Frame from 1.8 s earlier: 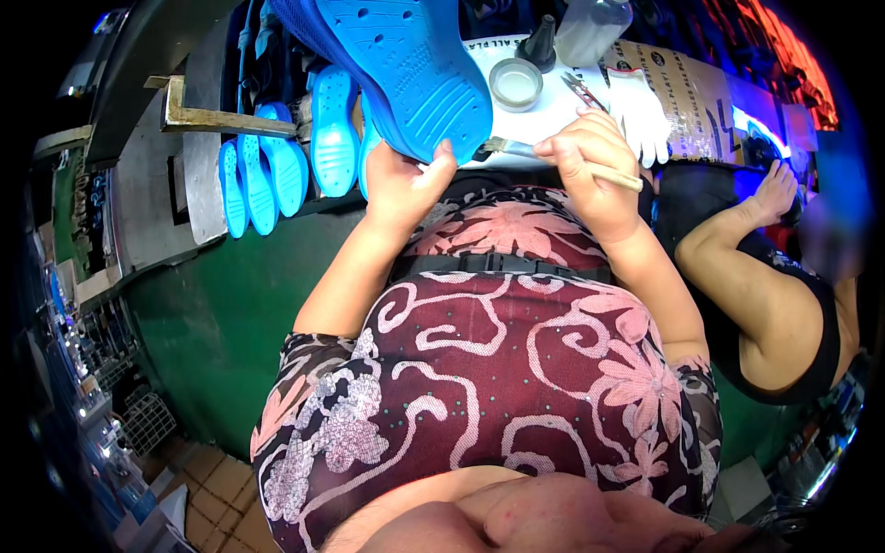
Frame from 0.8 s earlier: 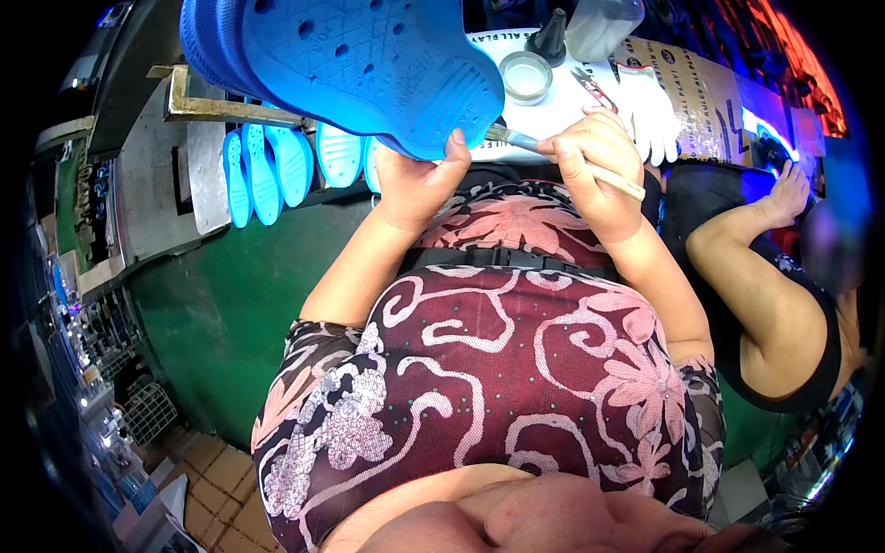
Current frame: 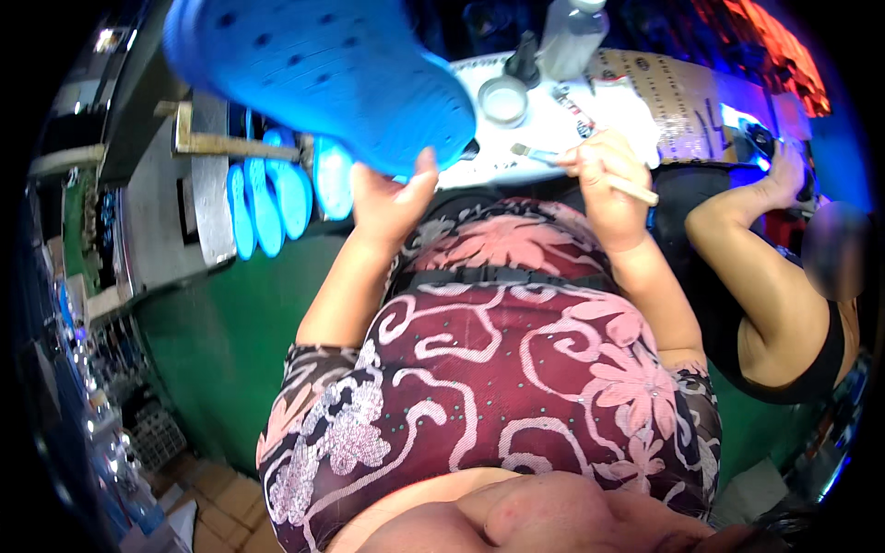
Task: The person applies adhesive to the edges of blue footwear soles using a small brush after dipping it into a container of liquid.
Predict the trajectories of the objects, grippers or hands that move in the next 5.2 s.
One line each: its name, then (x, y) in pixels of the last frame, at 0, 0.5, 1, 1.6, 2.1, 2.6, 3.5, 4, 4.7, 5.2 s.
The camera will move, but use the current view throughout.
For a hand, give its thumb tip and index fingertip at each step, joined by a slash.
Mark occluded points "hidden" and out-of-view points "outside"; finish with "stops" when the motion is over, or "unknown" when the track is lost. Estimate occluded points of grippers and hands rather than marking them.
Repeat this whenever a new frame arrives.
small wooden-handled brush: (584, 171) (611, 178) (586, 172) (567, 161) (572, 147) (534, 184) (530, 188) (530, 193) (527, 182) (602, 180)
blue footwear sole: (366, 175) (366, 175) (366, 175) (369, 154) (339, 127) (358, 89) (375, 106) (344, 126) (341, 115) (301, 50)
left hand: (425, 155)/(407, 123) outside (461, 52)/(471, 47) (361, 198)/(371, 197) (401, 182)/(392, 159) (436, 163)/(417, 136) (442, 171)/(433, 153) (437, 166)/(421, 144) (435, 162)/(429, 146) (384, 158)/(366, 91)
right hand: (574, 150)/(567, 161) (603, 156)/(594, 169) (586, 152)/(571, 164) (574, 137)/(557, 154) (577, 121)/(556, 139) (516, 166)/(516, 178) (513, 175)/(520, 181) (513, 180)/(518, 186) (517, 169)/(519, 178) (591, 155)/(574, 168)

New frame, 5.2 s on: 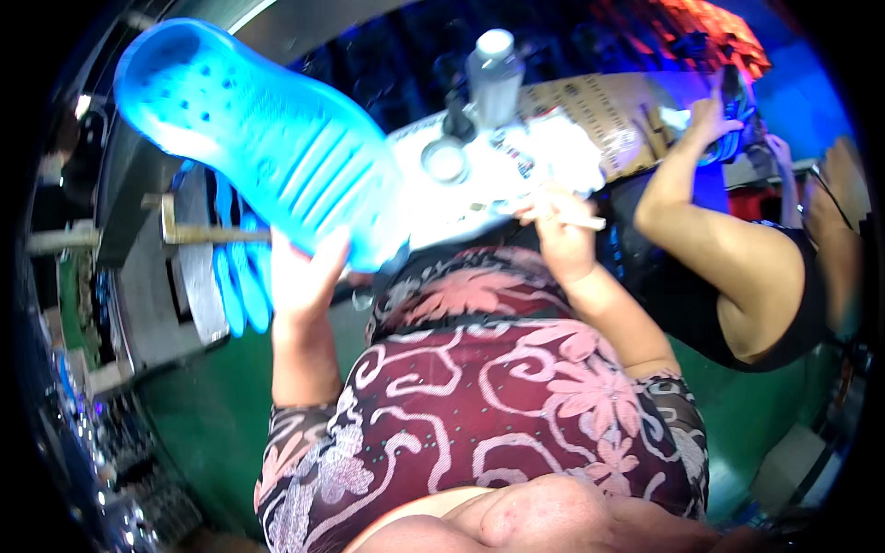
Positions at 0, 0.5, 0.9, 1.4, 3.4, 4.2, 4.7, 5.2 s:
small wooden-handled brush: (550, 216) (548, 215) (525, 209) (494, 171) (431, 212) (430, 220) (435, 226) (422, 234)
blue footwear sole: (306, 244) (306, 244) (306, 244) (288, 247) (279, 174) (287, 188) (295, 197) (274, 212)
right hand: (535, 195)/(524, 210) (550, 195)/(536, 210) (527, 188)/(511, 205) (493, 148)/(483, 169) (417, 185)/(418, 203) (409, 204)/(420, 216) (410, 213)/(423, 223) (394, 231)/(411, 234)

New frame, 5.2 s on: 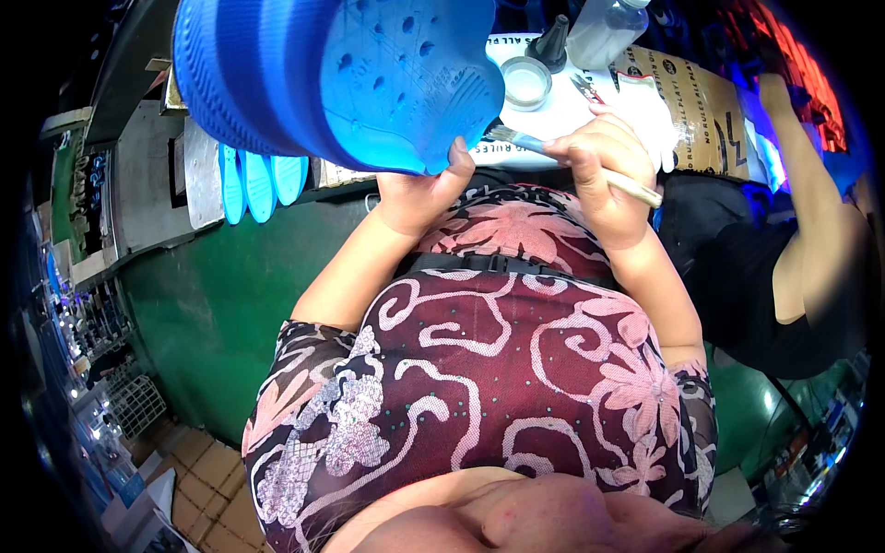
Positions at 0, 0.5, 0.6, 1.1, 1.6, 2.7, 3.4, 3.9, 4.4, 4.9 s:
small wooden-handled brush: (578, 162) (567, 160) (583, 165) (619, 160) (604, 159) (576, 141) (606, 136) (589, 136) (565, 141) (544, 126)
blue footwear sole: (373, 80) (362, 104) (405, 122) outside hidden hidden hidden hidden hidden hidden
blue footwear sole: (257, 184) (257, 184) (257, 184) (257, 184) (257, 184) (257, 184) (257, 184) (254, 146) (239, 155) (213, 153)
blue footwear sole: (288, 177) (288, 177) (288, 177) (288, 177) (288, 177) (288, 177) (288, 177) (288, 177) (256, 129) (215, 147)
left hand: (463, 143)/(443, 107) (463, 144)/(456, 113) (458, 144)/(452, 116) (422, 143)/(437, 70) unknown
right hand: (556, 149)/(559, 156) (555, 140)/(556, 153) (567, 139)/(565, 153) (619, 137)/(606, 150) (602, 139)/(591, 153) (581, 119)/(557, 133) (601, 112)/(587, 129) (585, 113)/(571, 127) (576, 122)/(559, 132) (553, 104)/(538, 119)

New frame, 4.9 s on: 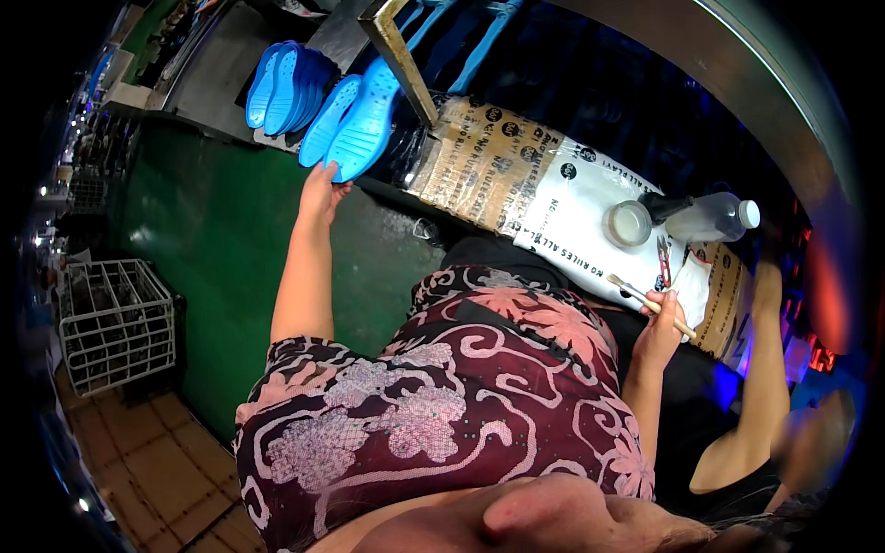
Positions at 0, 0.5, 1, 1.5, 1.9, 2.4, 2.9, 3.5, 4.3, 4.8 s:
small wooden-handled brush: (653, 306) (645, 292) (638, 281) (667, 282) (677, 255) (659, 234) (661, 233) (687, 282) (663, 311) (658, 312)
blue footwear sole: (366, 122) (341, 108) (336, 101) (369, 193) (525, 170) (557, 181) (594, 187) (637, 151) (649, 203) (642, 201)
blue footwear sole: (387, 127) (371, 114) (355, 118) (395, 208) (421, 208) (467, 208) (536, 211) stops
blue footwear sole: (329, 122) (317, 121) (315, 112) (333, 191) (495, 141) (506, 178) stops
left hand: (335, 161)/(339, 161) (347, 158)/(347, 157) (300, 144)/(299, 147) (301, 224)/(306, 216) (432, 210)/(427, 192) (456, 189)/(460, 184) (515, 236)/(515, 205) (585, 212)/(577, 173) (591, 244)/(602, 209) (588, 244)/(596, 203)
right hand: (672, 294)/(651, 295) (667, 280)/(645, 284) (655, 267)/(634, 276) (684, 268)/(661, 271) (684, 241)/(670, 243) (652, 219)/(650, 223) (661, 219)/(658, 223) (710, 276)/(683, 267) (671, 295)/(653, 296) (660, 294)/(651, 298)

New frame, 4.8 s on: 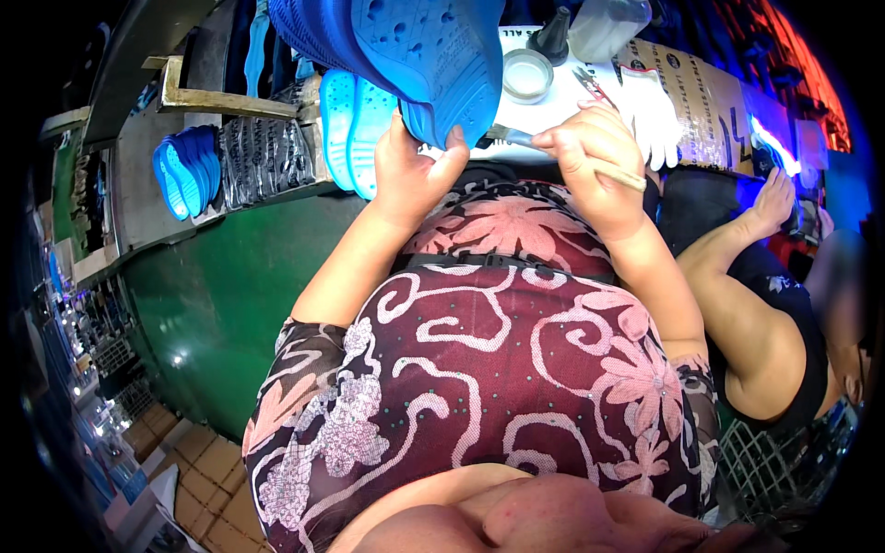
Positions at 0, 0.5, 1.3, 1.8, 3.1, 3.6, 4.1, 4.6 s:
small wooden-handled brush: (567, 155) (555, 158) (593, 154) (629, 151) (627, 167) (604, 157) stops
blue footwear sole: (426, 58) (417, 58) (374, 64) (388, 60) hidden hidden hidden hidden
blue footwear sole: (369, 142) (369, 142) (369, 142) (369, 142) (369, 142) (369, 142) (369, 142) (341, 119)
left hand: (458, 133)/(432, 91) (459, 129)/(434, 93) (452, 121)/(424, 86) (438, 113)/(415, 84) unknown
right hand: (553, 134)/(551, 144) (541, 142)/(545, 154) (597, 124)/(579, 139) (652, 126)/(617, 131) (645, 149)/(616, 155) (616, 137)/(588, 144) (625, 135)/(598, 145) (628, 133)/(602, 141)

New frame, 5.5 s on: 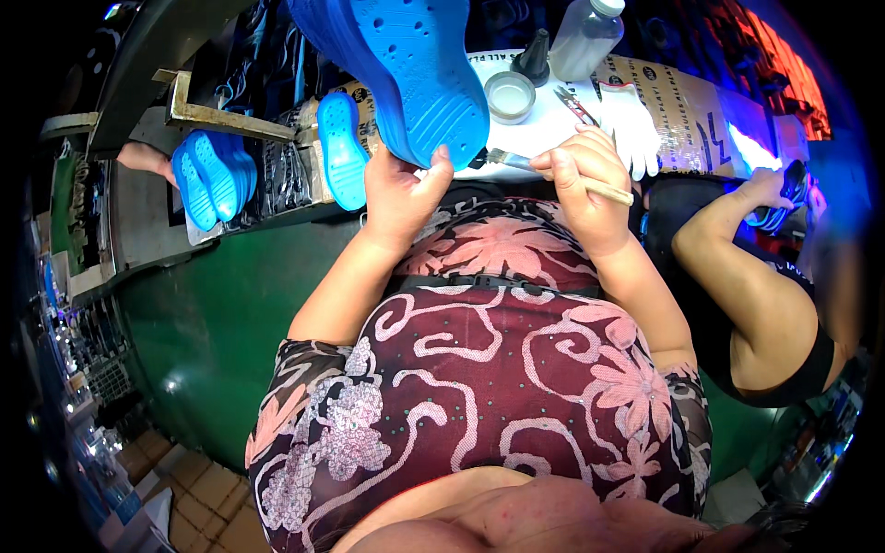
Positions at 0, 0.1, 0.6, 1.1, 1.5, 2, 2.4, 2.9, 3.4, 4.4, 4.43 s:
small wooden-handled brush: (559, 174) (564, 175) (550, 177) (548, 177) (546, 170) (577, 170) (617, 172) (607, 175) (574, 163) (562, 145) (556, 150)
blue footwear sole: (415, 69) (422, 70) (417, 76) (392, 79) (398, 82) (405, 75) (485, 4) hidden hidden hidden hidden
blue footwear sole: (343, 151) (343, 151) (343, 151) (343, 151) (343, 151) (343, 151) (343, 151) (343, 151) (316, 154) (356, 74) (363, 72)
left hand: (446, 150)/(432, 126) (446, 152)/(432, 131) (448, 153)/(434, 131) (446, 150)/(431, 127) (445, 147)/(429, 121) (445, 141)/(422, 107) (442, 136)/(441, 74) unknown
right hand: (551, 152)/(547, 168) (555, 153)/(551, 168) (541, 160)/(538, 171) (538, 163)/(536, 171) (542, 152)/(535, 165) (578, 144)/(562, 157) (626, 150)/(604, 162) (620, 159)/(597, 166) (581, 144)/(560, 154) (561, 119)/(542, 136) (552, 122)/(537, 138)

